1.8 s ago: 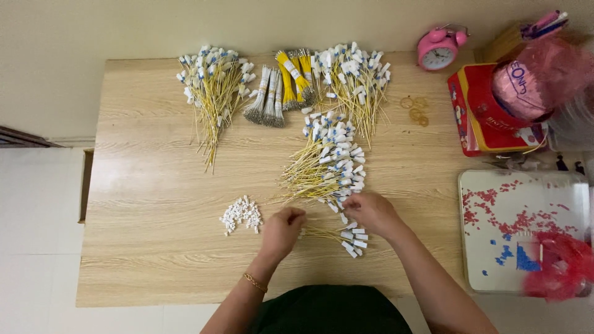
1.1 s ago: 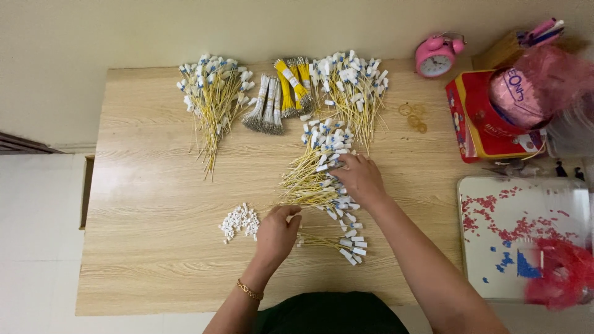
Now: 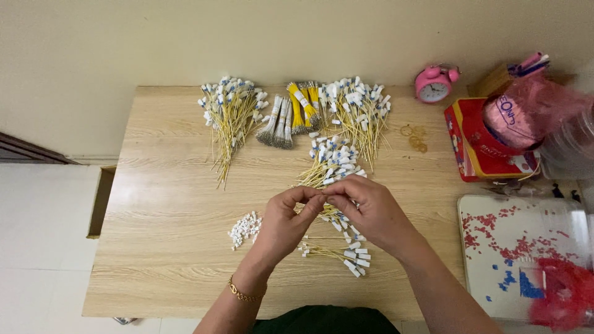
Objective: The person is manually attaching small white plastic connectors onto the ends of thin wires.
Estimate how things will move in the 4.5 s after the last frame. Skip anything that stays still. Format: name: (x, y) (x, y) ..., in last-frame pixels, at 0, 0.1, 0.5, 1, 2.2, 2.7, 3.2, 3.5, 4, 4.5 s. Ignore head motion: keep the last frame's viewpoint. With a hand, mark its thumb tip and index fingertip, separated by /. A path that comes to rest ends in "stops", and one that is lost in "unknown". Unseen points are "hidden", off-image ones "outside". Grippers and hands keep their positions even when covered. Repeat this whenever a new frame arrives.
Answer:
small white plastic connector: hidden hidden hidden hidden (316, 194) (334, 197) (330, 195) (330, 196) (329, 197) (326, 199)
left hand: (323, 200)/(326, 197) (322, 201)/(324, 196) (321, 199)/(323, 196) (316, 201)/(319, 201) (312, 198)/(312, 191) (327, 199)/(330, 194) (319, 195)/(327, 190) (321, 196)/(326, 190) (318, 198)/(326, 189) (316, 198)/(321, 192)
right hand: (331, 199)/(323, 195) (332, 199)/(327, 194) (337, 201)/(333, 201) (327, 206)/(328, 205) (338, 201)/(335, 204) (345, 201)/(342, 205) (344, 197)/(344, 203) (342, 202)/(343, 206) stops

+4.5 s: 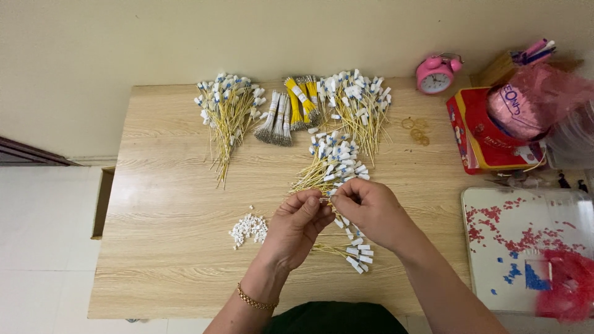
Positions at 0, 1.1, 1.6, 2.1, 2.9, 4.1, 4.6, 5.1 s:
yellow wire with white and blue plug: (334, 199) (327, 246) hidden hidden hidden hidden hidden hidden
yellow wire with white and blue plug: hidden hidden (312, 175) (325, 187) (321, 197) (312, 202) (324, 197) (331, 200)
small white plastic connector: (323, 199) (310, 242) hidden hidden hidden hidden hidden hidden
small white plastic connector: hidden hidden hidden hidden hidden hidden (307, 195) (322, 200)
left hand: (313, 198)/(318, 192) (312, 242)/(315, 239) (298, 221)/(300, 215) (315, 197)/(315, 196) (297, 194)/(313, 199) (250, 209)/(245, 210) (309, 202)/(308, 192) (319, 209)/(321, 200)
right hand: (336, 203)/(337, 208) (338, 205)/(340, 215) (321, 167)/(326, 174) (354, 187)/(344, 185) (326, 203)/(322, 202) (311, 206)/(310, 207) (325, 202)/(324, 206) (331, 206)/(332, 207)

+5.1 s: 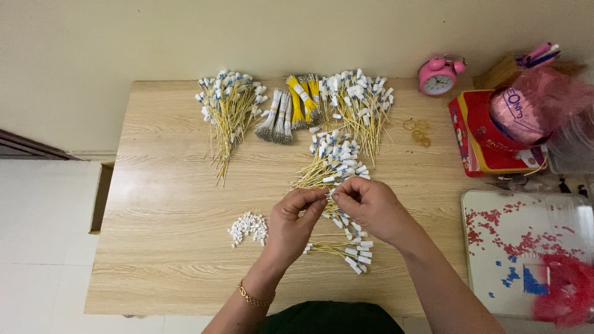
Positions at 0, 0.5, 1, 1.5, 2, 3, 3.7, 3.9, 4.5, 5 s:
yellow wire with white and blue plug: (336, 196) (332, 200) (332, 200) (332, 200) (332, 202) (325, 233) hidden hidden hidden hidden
yellow wire with white and blue plug: hidden hidden hidden hidden hidden hidden (328, 163) (321, 173) (321, 190) (319, 203)
small white plastic connector: (328, 196) (322, 199) (321, 201) (322, 201) (322, 202) (315, 233) hidden hidden hidden hidden
left hand: (324, 204)/(326, 196) (317, 203)/(318, 194) (316, 203)/(318, 195) (318, 205)/(319, 196) (315, 204)/(317, 197) (314, 233)/(317, 232) (307, 208)/(305, 195) (321, 185)/(309, 164) (300, 206)/(304, 206) (308, 208)/(310, 203)
right hand: (336, 202)/(337, 203) (334, 204)/(335, 208) (334, 207)/(335, 209) (331, 205)/(336, 210) (333, 206)/(336, 211) (319, 231)/(320, 239) (342, 158)/(342, 161) (332, 175)/(333, 168) (349, 194)/(345, 179) (316, 208)/(313, 205)

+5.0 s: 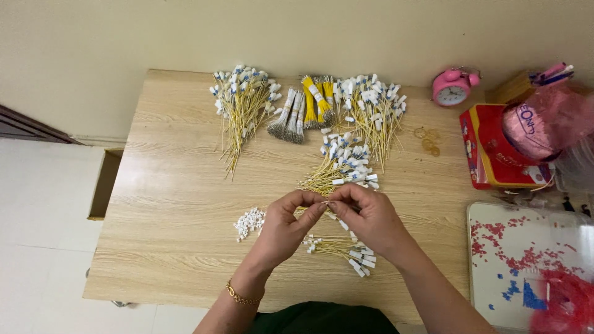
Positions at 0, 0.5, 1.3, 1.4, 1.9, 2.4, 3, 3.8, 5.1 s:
yellow wire with white and blue plug: (336, 202) (338, 203) (334, 215) (334, 214) (335, 206) (346, 208) (342, 209) (344, 210) (347, 214)
small white plastic connector: hidden hidden hidden hidden (299, 198) (335, 211) (332, 208) (329, 206) (334, 215)
left hand: (325, 207)/(327, 202) (326, 208)/(327, 202) (272, 215)/(265, 208) (268, 212)/(263, 210) (300, 206)/(301, 197) (334, 215)/(334, 211) (329, 207)/(330, 209) (321, 202)/(330, 201) (327, 210)/(335, 213)
right hand: (332, 207)/(329, 205) (336, 206)/(333, 207) (333, 221)/(333, 223) (334, 221)/(334, 224) (335, 213)/(333, 215) (345, 215)/(346, 218) (345, 212)/(341, 213) (345, 213)/(345, 216) (347, 218)/(352, 224)

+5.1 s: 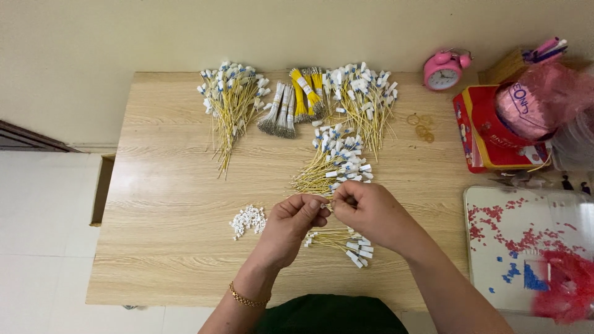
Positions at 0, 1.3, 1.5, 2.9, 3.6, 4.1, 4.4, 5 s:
yellow wire with white and blue plug: (335, 204) (333, 203) (334, 199) (331, 203) (330, 207) (330, 207) (333, 208) (346, 213)
small white plastic connector: (323, 206) (322, 204) (319, 199) (319, 205) (323, 209) (322, 208) (325, 209) (338, 214)
left hand: (316, 201)/(324, 204) (313, 198)/(319, 194) (314, 200)/(314, 191) (311, 200)/(320, 198) (315, 203)/(323, 203) (314, 200)/(323, 204) (316, 202)/(324, 204) (328, 210)/(335, 211)
right hand: (335, 208)/(340, 214) (334, 207)/(335, 213) (337, 203)/(338, 212) (331, 206)/(334, 214) (333, 212)/(338, 218) (330, 211)/(335, 216) (335, 214)/(338, 221) (349, 218)/(347, 222)

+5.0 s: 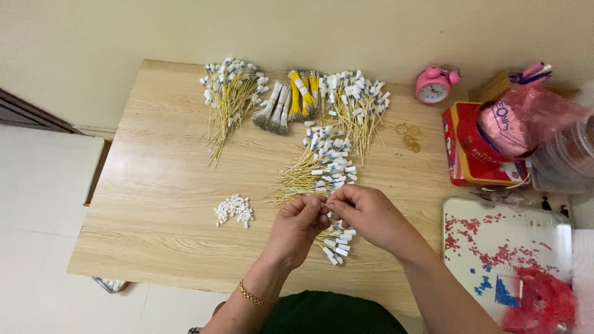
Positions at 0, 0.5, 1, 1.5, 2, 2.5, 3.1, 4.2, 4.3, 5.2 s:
yellow wire with white and blue plug: (331, 203) (331, 207) (316, 212) (312, 226) hidden hidden hidden hidden hidden hidden
yellow wire with white and blue plug: hidden hidden hidden (300, 176) (322, 185) (336, 190) (327, 199) (335, 201) (335, 201) (315, 231)
small white plastic connector: (324, 204) (325, 206) (310, 207) hidden hidden hidden hidden hidden hidden hidden
left hand: (315, 199)/(322, 201) (317, 202)/(322, 205) (306, 209)/(312, 209) (289, 223)/(287, 216) (327, 190)/(324, 178) (306, 197)/(310, 194) (321, 206)/(320, 201) (313, 201)/(318, 201) (316, 201)/(320, 202) (253, 238)/(246, 234)
right hand: (333, 206)/(331, 210) (329, 214)/(331, 216) (316, 214)/(318, 218) (318, 173)/(314, 168) (340, 195)/(337, 186) (375, 190)/(371, 177) (331, 202)/(327, 201) (329, 208)/(326, 204) (327, 207)/(325, 203) (309, 236)/(311, 238)

